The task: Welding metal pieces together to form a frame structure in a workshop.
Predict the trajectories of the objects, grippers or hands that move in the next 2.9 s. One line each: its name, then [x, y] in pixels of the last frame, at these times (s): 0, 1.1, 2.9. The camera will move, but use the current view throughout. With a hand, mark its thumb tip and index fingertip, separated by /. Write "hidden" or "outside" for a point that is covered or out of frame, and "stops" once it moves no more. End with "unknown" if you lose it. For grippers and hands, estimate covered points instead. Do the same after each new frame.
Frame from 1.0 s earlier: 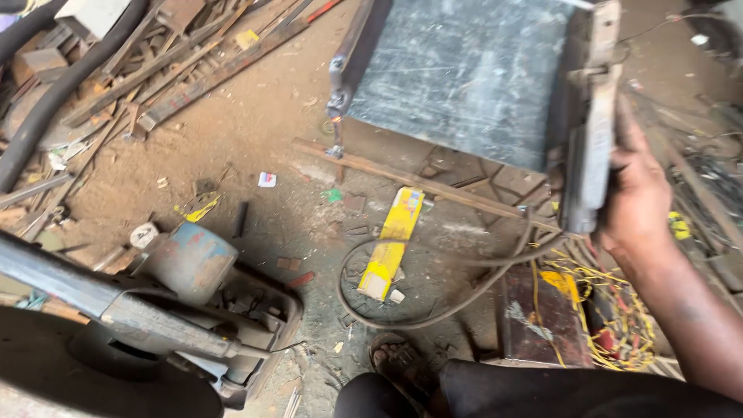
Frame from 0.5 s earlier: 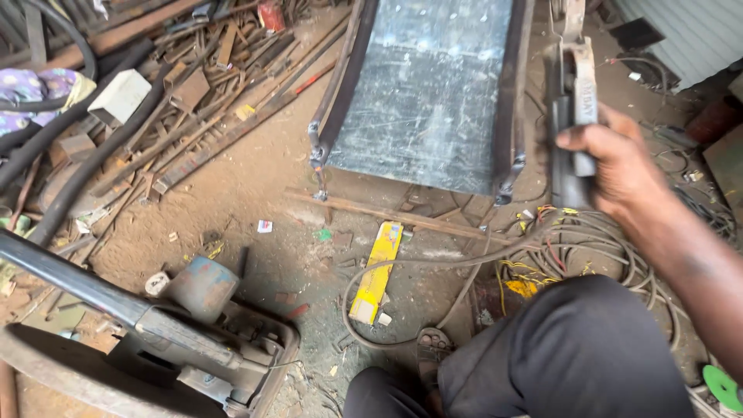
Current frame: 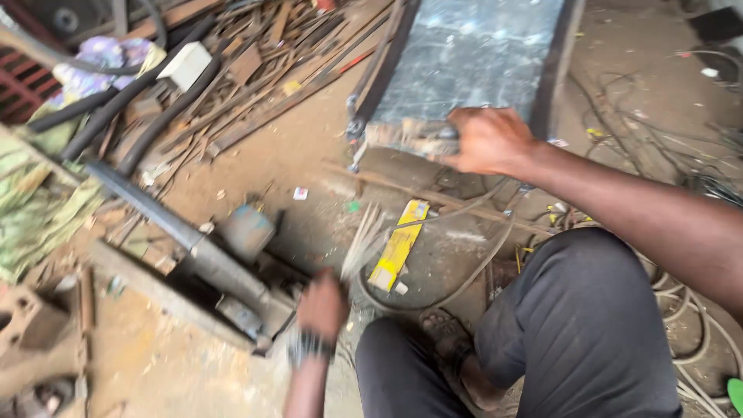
welding electrode holder with cable: [427, 139] [399, 183] [502, 86]
bunch of welding rods: [361, 244] [283, 228] hidden
single welding rod: hidden [318, 223] outside
left hand: [344, 270]/[333, 272] [300, 272]/[291, 277] unknown
right hand: [442, 161]/[453, 119] [402, 204]/[417, 191] [511, 111]/[485, 93]

